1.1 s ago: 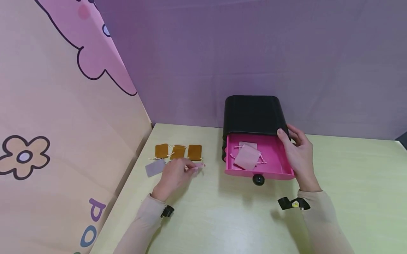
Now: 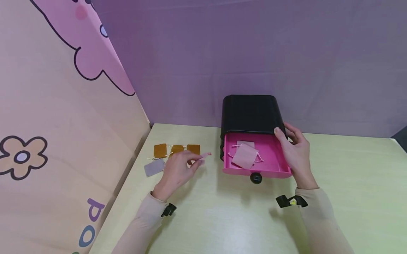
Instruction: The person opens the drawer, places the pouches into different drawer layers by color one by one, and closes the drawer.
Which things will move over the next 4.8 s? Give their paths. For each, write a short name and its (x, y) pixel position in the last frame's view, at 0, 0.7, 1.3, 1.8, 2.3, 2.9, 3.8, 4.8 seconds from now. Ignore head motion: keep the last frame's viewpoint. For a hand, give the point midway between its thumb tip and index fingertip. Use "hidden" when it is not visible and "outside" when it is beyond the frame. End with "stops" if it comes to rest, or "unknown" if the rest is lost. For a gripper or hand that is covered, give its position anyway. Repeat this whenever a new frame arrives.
pink drawstring pouch: (202, 157) (207, 153) (218, 148) (236, 150) (246, 148) (249, 150) (247, 151) (244, 148)
left hand: (210, 159) (216, 156) (225, 152) (239, 153) (249, 149) (252, 147) (251, 155) (255, 173)

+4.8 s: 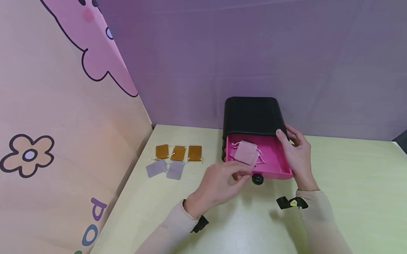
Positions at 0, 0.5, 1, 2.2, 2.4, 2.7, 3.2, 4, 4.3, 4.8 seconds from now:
pink drawer with black knob: (258, 158) (258, 158) (258, 157) (258, 155) (258, 154) (257, 154) (256, 152) (256, 149) stops
left hand: (257, 174) (263, 180) (266, 179) (264, 175) (264, 174) (264, 171) (262, 165) (262, 158) (262, 156) (262, 151)

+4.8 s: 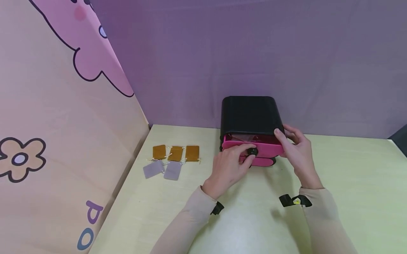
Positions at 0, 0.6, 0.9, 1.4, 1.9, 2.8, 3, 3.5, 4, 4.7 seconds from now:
left hand: (260, 150) (260, 145) (260, 144) (260, 144) (254, 153) (256, 154) (256, 155) (256, 157) (257, 161) (257, 165)

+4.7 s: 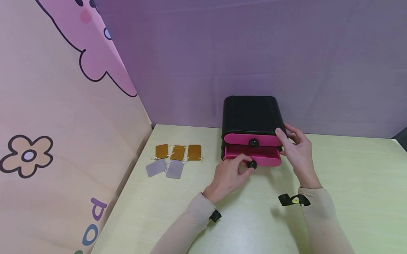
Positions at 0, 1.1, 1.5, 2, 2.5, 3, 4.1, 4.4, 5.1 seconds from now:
left hand: (258, 164) (258, 172) (258, 175) (258, 177) (251, 179) (237, 177) (194, 165) (187, 166) (186, 172)

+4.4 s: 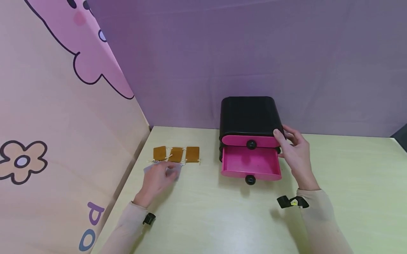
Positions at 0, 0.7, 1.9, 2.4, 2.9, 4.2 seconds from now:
gray drawstring pouch: (174, 171) (174, 172) (178, 171) (180, 172) (185, 170) (215, 162)
left hand: (185, 168) (184, 174) (188, 170) (189, 170) (195, 169) (221, 161)

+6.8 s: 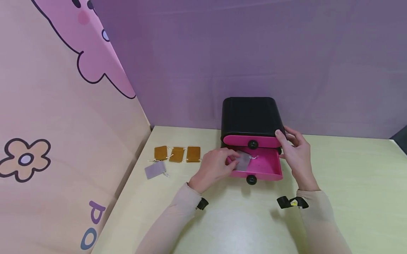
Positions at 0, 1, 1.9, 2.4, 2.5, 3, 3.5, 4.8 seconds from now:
left hand: (245, 159) (224, 164) (191, 170) (180, 170) (177, 170) (164, 168) (163, 172) (163, 173)

